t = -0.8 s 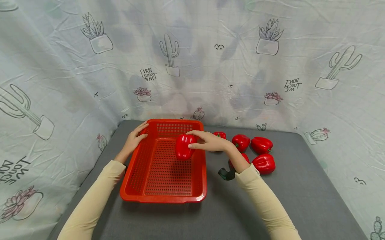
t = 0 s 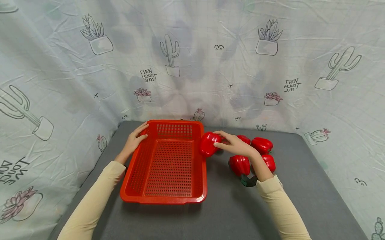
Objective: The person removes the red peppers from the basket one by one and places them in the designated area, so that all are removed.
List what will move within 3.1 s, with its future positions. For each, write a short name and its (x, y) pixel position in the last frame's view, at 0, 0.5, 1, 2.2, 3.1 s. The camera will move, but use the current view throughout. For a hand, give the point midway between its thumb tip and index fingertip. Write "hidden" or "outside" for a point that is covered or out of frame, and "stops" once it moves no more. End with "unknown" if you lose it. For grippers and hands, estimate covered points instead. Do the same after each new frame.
red bell pepper: (209, 145) (217, 145) (219, 151) (215, 161) (216, 163)
right hand: (211, 141) (221, 143) (222, 149) (217, 158) (218, 160)

